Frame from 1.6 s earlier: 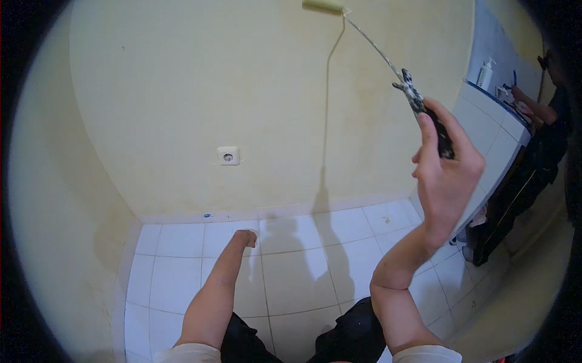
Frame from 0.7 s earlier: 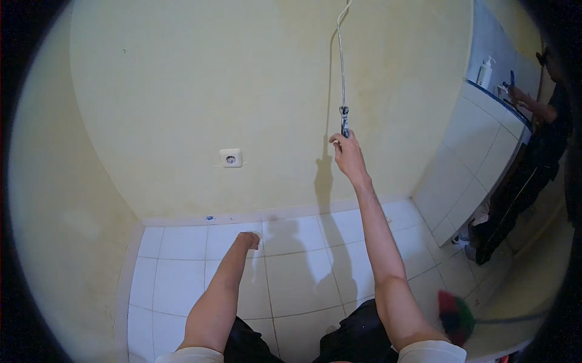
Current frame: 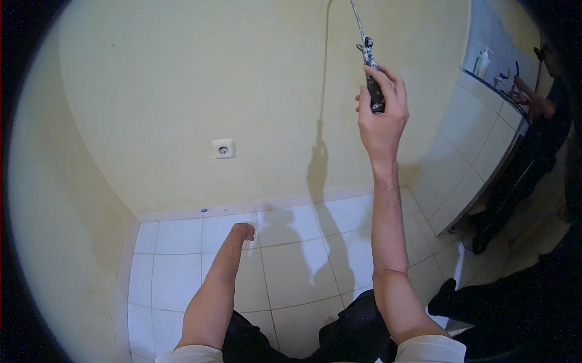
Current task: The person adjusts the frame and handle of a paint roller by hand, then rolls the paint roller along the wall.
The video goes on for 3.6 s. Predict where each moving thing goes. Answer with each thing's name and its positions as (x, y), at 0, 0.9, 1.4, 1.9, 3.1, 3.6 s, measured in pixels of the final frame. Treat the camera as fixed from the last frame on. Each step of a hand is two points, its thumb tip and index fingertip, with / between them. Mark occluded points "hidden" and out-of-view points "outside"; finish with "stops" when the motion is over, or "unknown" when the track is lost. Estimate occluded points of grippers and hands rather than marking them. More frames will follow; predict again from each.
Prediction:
long-handled yellow paint roller: (360, 27) (390, 40) (401, 68) (399, 83) (344, 188) (291, 186)
right hand: (367, 92)/(367, 71) (429, 97)/(433, 77) (475, 99)/(489, 106) (474, 115)/(493, 113) (357, 143)/(346, 135) (320, 149)/(305, 141)

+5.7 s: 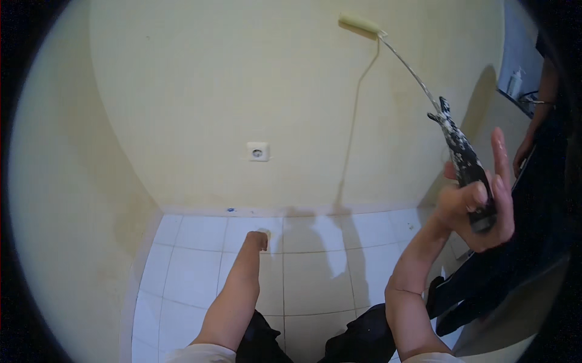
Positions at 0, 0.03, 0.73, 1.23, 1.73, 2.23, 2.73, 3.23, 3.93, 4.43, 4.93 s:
long-handled yellow paint roller: (425, 89) (427, 87) (433, 41) (413, 59) (394, 60) (372, 83) (364, 106) (355, 155) (412, 283) (385, 253) (366, 344)
left hand: (265, 251)/(264, 248) (265, 252)/(264, 249) (270, 248)/(269, 248) (267, 250)/(265, 249) (279, 243)/(275, 240) (277, 243)/(273, 240) (278, 241)/(273, 237) (270, 258)/(268, 260) (124, 297)/(137, 288) unknown
right hand: (470, 185)/(506, 162) (467, 183)/(503, 161) (440, 111)/(452, 94) (405, 113)/(403, 117) (398, 105)/(393, 113) (370, 128)/(372, 143) (352, 166)/(354, 181) (358, 217)/(364, 220) (437, 348)/(444, 357) (418, 347)/(423, 356) outside

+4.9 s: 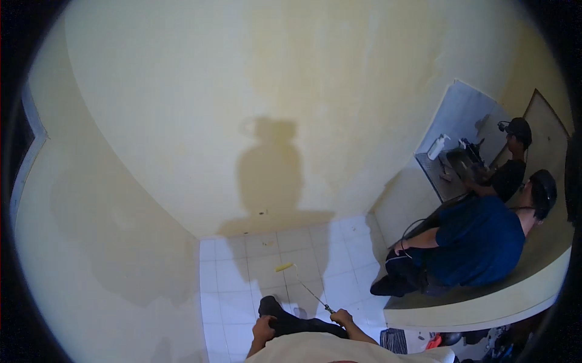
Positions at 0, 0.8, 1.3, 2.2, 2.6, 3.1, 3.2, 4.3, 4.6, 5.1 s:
long-handled yellow paint roller: (309, 290) (339, 309) (328, 295) (309, 273) (278, 240) (258, 193) (245, 162) outside outside (223, 36)
left hand: (271, 329)/(275, 321) (277, 336)/(281, 328) (274, 336)/(277, 328) (244, 303)/(246, 297) (233, 299)/(234, 293) (228, 303)/(230, 296) (231, 305)/(232, 299) (235, 275)/(235, 265) (235, 277)/(236, 266) (235, 297)/(235, 285)
right hand: (334, 317)/(337, 318) (345, 331)/(346, 334) (340, 322)/(342, 324) (318, 302)/(320, 304) (292, 279)/(295, 283) (269, 247)/(272, 251) (260, 226)/(259, 224) outside unknown

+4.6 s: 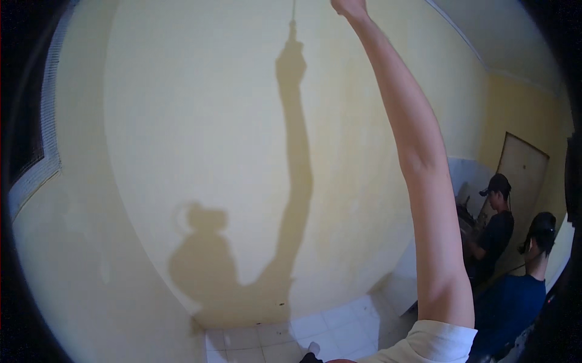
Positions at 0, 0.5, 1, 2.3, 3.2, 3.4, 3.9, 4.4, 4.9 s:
long-handled yellow paint roller: (314, 55) (298, 133) (288, 185) (300, 267) (299, 284) (296, 281) (294, 285) (286, 282) (280, 266)
left hand: outside/(271, 356) outside outside outside outside outside (294, 358)/(283, 347) (312, 327)/(303, 316) (312, 307)/(303, 294)
right hand: outside (302, 51)/(306, 33) (286, 260)/(291, 239) (310, 322)/(317, 329) (309, 335)/(317, 342) (309, 334)/(317, 340) (315, 342)/(322, 347) (317, 341)/(320, 343) (319, 320)/(321, 321)

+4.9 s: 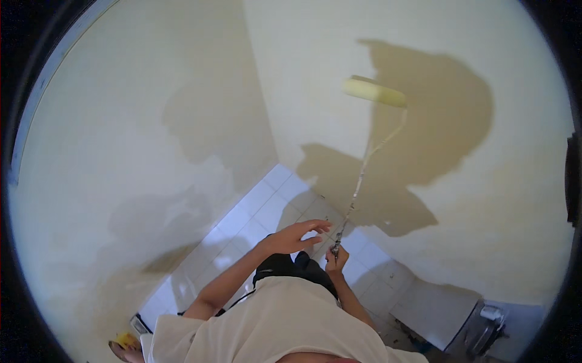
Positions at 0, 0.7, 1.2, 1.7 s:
long-handled yellow paint roller: (359, 181) (362, 180) (352, 172) (356, 177)
left hand: (321, 241)/(331, 225) (336, 225)/(344, 217) (338, 217)/(341, 218) (335, 214)/(338, 215)
right hand: (330, 251)/(331, 252) (320, 246)/(322, 248) (318, 242)/(319, 243) (307, 241)/(309, 241)

